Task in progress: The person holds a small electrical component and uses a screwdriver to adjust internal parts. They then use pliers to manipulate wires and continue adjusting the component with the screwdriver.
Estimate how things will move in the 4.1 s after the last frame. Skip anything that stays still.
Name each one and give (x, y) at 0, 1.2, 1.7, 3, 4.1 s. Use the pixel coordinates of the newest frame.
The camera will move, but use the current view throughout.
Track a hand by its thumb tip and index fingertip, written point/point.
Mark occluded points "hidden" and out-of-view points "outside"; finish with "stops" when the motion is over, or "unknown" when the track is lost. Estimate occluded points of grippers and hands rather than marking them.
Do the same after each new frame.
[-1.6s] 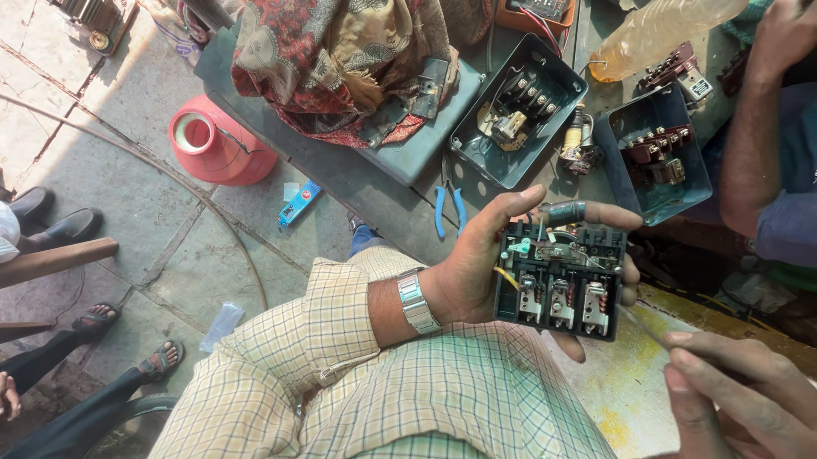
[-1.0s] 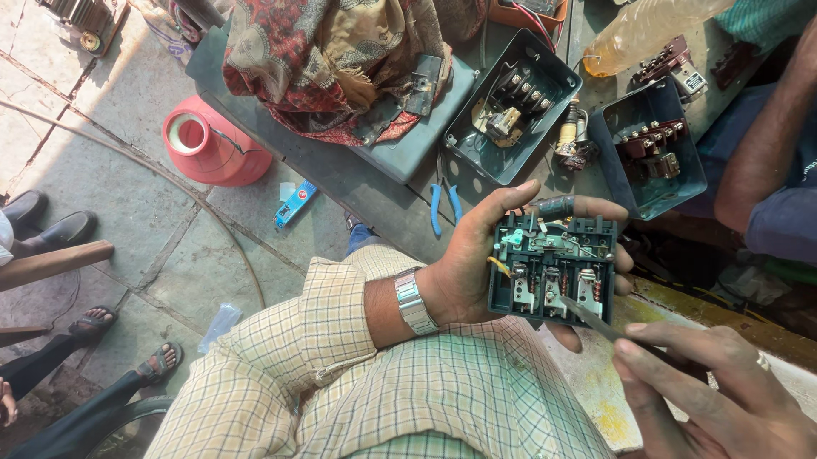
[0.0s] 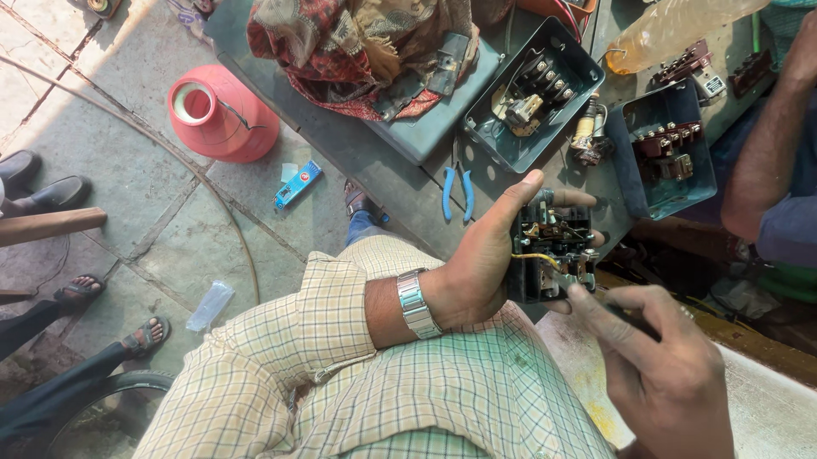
black electrical contactor block with yellow wire: (553, 252) (554, 272) (583, 310) (573, 345) (560, 353)
flat metal screwdriver-like tool: (597, 301) (666, 309) (649, 362) (655, 366) (680, 326)
left hand: (527, 172)/(589, 205) (528, 173)/(611, 233) (577, 201)/(644, 293) (617, 258)/(626, 321) (603, 278)/(606, 335)
right hand: (593, 329)/(572, 288) (656, 342)/(658, 309) (655, 393)/(662, 360) (677, 370)/(674, 336) (644, 350)/(599, 329)

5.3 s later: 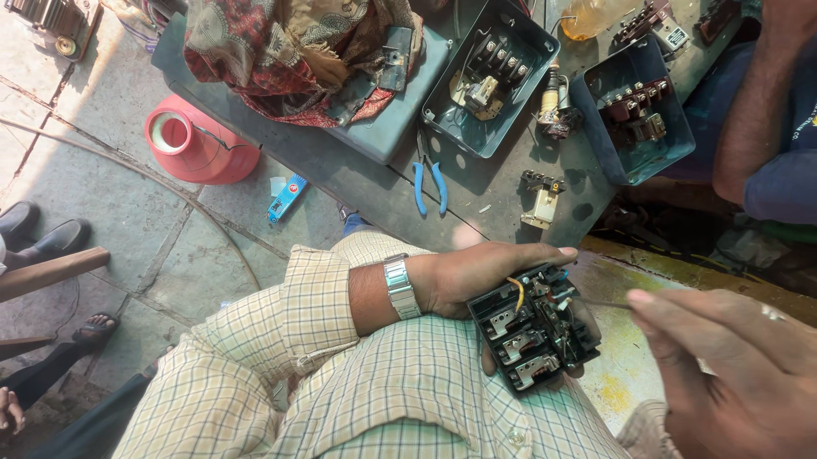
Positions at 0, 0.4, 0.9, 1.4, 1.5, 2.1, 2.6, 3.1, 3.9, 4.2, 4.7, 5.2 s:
black electrical contactor block with yellow wire: (534, 326) (531, 294) (526, 286) (523, 284) (522, 284) (526, 282) (528, 274) (468, 184) (447, 176) (436, 173) (399, 159) (379, 163)
flat metal screwdriver-like tool: (625, 305) (696, 299) (673, 302) (656, 296) (654, 297) (649, 297) (641, 294) (641, 248) (553, 250) (533, 246) (473, 230) hidden
left hand: (568, 249)/(573, 307) (551, 204)/(589, 289) (543, 194)/(585, 281) (542, 192)/(586, 279) (540, 193)/(586, 279) (543, 192)/(588, 279) (538, 186)/(585, 261) (445, 135)/(452, 96) (452, 208)/(429, 110) (438, 199)/(417, 99) (403, 177)/(370, 94) (380, 179)/(349, 98)
right hand: (639, 322)/(646, 296) (665, 301)/(691, 297) (652, 286)/(666, 282) (638, 289)/(657, 279) (636, 291)/(657, 277) (631, 287)/(644, 281) (624, 285)/(640, 274) (627, 258)/(634, 233) (548, 246)/(556, 233) (536, 249)/(536, 248) (478, 216)/(480, 216) (418, 202)/(438, 174)

